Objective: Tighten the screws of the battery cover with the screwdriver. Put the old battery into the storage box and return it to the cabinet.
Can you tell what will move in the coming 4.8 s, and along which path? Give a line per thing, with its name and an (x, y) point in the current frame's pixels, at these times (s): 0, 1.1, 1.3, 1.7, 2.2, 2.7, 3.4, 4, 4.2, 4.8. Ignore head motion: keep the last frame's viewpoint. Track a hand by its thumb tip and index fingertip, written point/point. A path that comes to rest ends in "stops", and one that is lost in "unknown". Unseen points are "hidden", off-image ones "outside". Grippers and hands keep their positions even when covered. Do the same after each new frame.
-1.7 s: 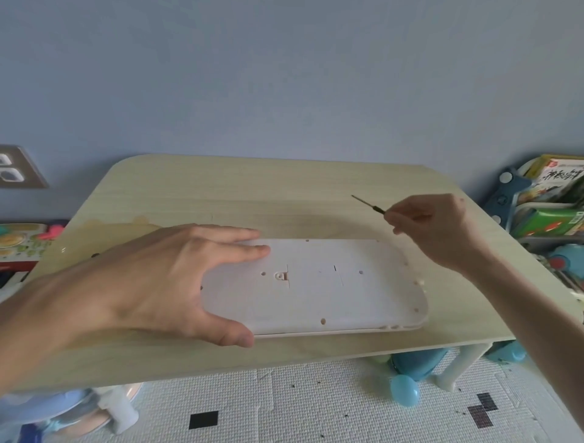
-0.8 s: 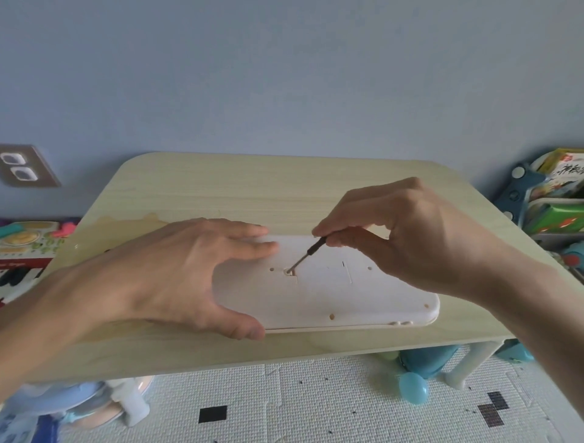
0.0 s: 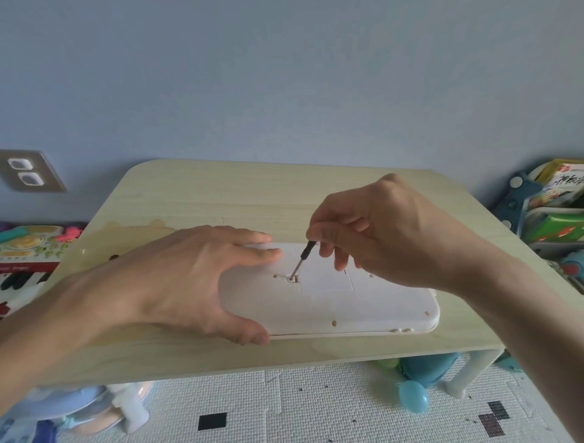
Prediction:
small black-handled screwdriver: (306, 253) (313, 256) (311, 253) (315, 255) (317, 258) (359, 218) (355, 229) (336, 226) stops
translucent yellow bear-face storage box with batteries: (111, 251) (111, 251) (111, 251) (111, 251) (111, 251) (111, 251) (111, 251) (111, 251) (111, 251) (135, 244)
left hand: (271, 346)/(288, 243) (271, 348)/(288, 243) (270, 346)/(288, 243) (272, 345)/(289, 242) (271, 346)/(288, 243) (269, 346)/(290, 243) (269, 346)/(289, 238) (125, 244)/(139, 203) (112, 268)/(121, 228) (125, 219)/(104, 206)
right hand: (320, 224)/(322, 241) (296, 233)/(323, 234) (330, 232)/(322, 241) (327, 240)/(320, 239) (319, 246)/(327, 257) (370, 218)/(366, 221) (367, 232)/(363, 227) (216, 220)/(221, 211) (178, 242)/(189, 226) (181, 193)/(192, 211)

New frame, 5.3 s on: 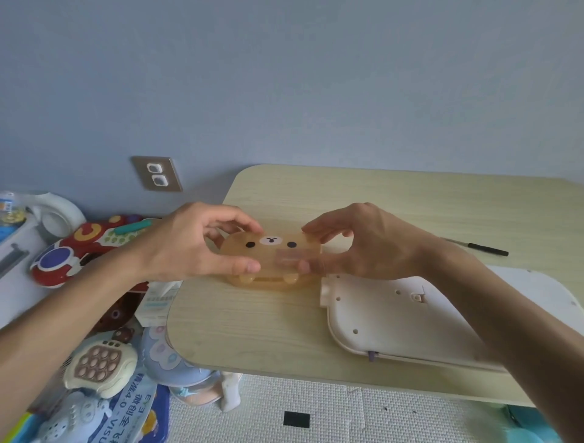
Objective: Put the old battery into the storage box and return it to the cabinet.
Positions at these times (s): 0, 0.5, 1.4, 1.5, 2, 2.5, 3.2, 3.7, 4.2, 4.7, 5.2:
translucent yellow bear-face storage box with batteries: (271, 258) (273, 262) (375, 226) (376, 224) hidden hidden hidden hidden hidden hidden hidden
left hand: (256, 268)/(265, 232) (260, 283)/(270, 231) (365, 247)/(352, 199) (365, 245)/(354, 200) outside unknown
right hand: (301, 268)/(301, 227) (298, 273)/(298, 232) (474, 251)/(473, 244) (474, 248)/(474, 245) outside unknown

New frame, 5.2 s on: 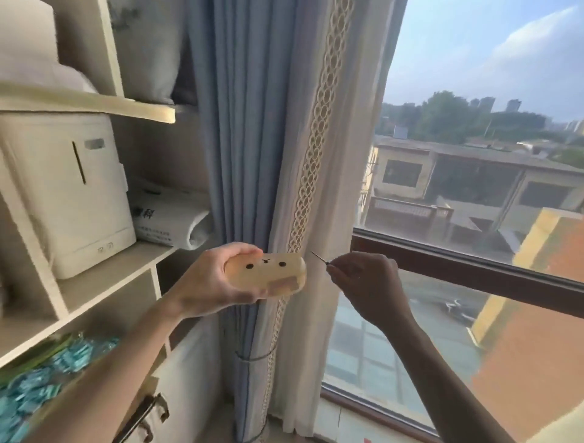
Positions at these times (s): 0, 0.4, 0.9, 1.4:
small black-handled screwdriver: (327, 263) (204, 205) (146, 234) (137, 256)
translucent yellow bear-face storage box with batteries: (265, 275) (158, 230) (114, 258) (109, 270)
left hand: (264, 298)/(262, 251) (166, 241)/(148, 215) (126, 263)/(93, 249) (117, 276)/(90, 260)
right hand: (332, 268)/(333, 275) (208, 208)/(205, 206) (145, 231)/(148, 238) (143, 249)/(141, 254)

